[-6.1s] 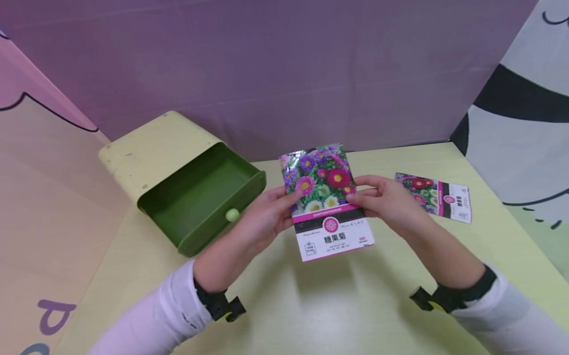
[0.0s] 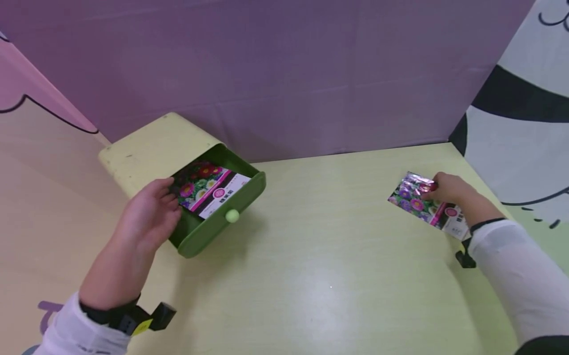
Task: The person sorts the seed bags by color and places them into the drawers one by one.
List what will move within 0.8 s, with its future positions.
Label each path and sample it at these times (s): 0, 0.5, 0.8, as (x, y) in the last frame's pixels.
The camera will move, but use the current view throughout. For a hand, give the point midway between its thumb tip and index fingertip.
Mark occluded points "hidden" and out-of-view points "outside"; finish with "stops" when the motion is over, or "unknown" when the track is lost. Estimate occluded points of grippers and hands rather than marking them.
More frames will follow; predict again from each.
left hand: (173, 180) (184, 169) (199, 163)

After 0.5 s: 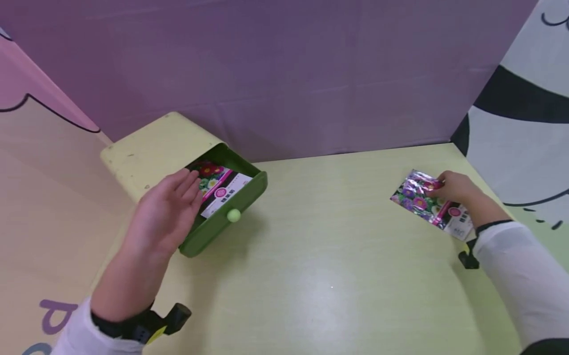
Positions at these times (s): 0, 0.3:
left hand: (186, 168) (201, 163)

